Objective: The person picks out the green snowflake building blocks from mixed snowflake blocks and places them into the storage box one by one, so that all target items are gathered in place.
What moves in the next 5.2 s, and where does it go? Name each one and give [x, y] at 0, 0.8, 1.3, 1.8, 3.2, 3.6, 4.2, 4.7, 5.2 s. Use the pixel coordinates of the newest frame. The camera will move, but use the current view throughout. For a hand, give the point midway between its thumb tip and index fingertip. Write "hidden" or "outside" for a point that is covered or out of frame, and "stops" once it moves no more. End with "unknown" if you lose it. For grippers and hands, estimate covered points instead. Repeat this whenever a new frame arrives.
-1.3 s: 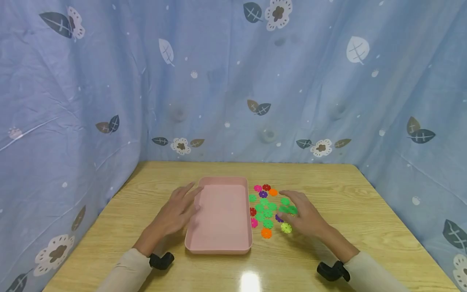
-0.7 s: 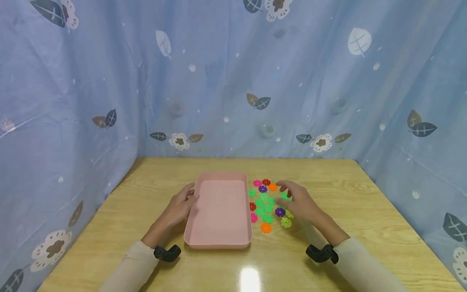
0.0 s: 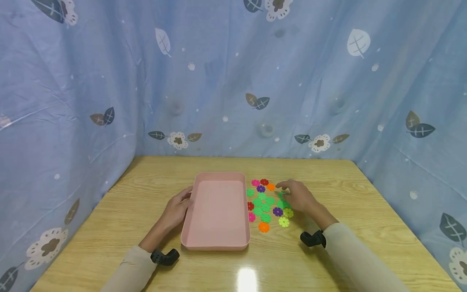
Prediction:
green snowflake block: [282, 195] [282, 193] [275, 187] [248, 175] [203, 191] stops
right hand: [281, 192] [282, 197] [274, 184] [248, 174] [204, 190] [204, 191] [204, 187] [204, 186] [208, 182]

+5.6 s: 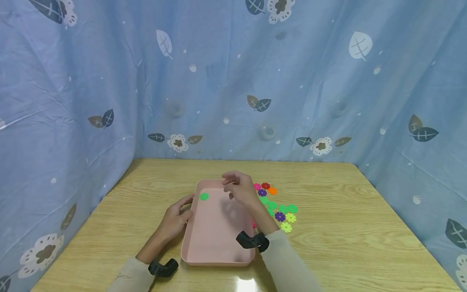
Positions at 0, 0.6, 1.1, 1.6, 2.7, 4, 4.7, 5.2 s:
green snowflake block: [253, 197] [253, 197] [253, 197] [252, 196] [252, 194] [227, 191] [219, 202] [214, 201]
right hand: [224, 182] [250, 177] [252, 189] [255, 194] [255, 192] [229, 190] [223, 201] [218, 201]

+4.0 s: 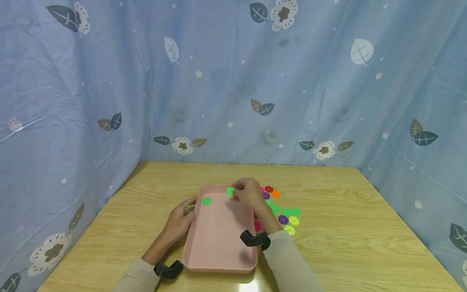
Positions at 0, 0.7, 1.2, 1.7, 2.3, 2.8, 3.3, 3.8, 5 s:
green snowflake block: [231, 192] [223, 203] [217, 202] stops
right hand: [233, 191] [226, 202] [222, 202] [220, 201] [229, 196] [245, 189] [265, 190] [269, 200] [266, 199]

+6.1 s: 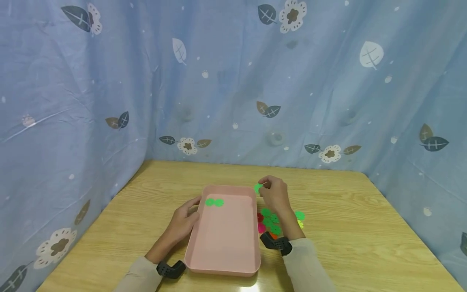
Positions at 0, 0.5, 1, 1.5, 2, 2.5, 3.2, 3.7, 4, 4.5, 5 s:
green snowflake block: [258, 189] [242, 191] [232, 197] [230, 202] stops
right hand: [261, 187] [244, 190] [234, 197] [235, 199] [232, 200] [232, 195] [251, 187] [263, 196] [265, 202] [266, 213] [267, 214]

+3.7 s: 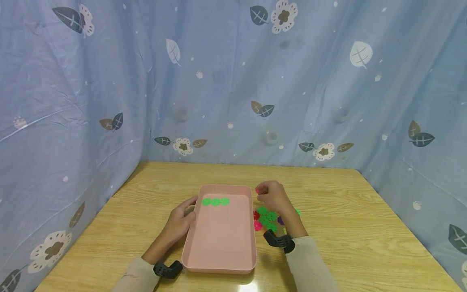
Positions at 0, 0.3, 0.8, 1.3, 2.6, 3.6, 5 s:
green snowflake block: [262, 211] [262, 211] [262, 211] [261, 210] [260, 198] [242, 197] [234, 203]
right hand: [258, 194] [261, 201] [262, 211] [263, 213] [262, 199] [246, 191] [235, 201]

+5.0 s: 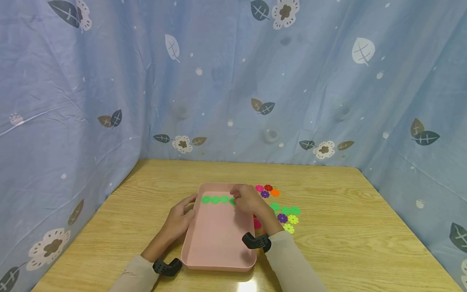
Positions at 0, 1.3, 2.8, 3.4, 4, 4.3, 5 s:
green snowflake block: [275, 207] [275, 207] [275, 207] [274, 204] [265, 194] [258, 193] [244, 196]
right hand: [235, 199] [254, 194] [276, 208] [276, 203] [267, 193] [261, 192] [246, 195]

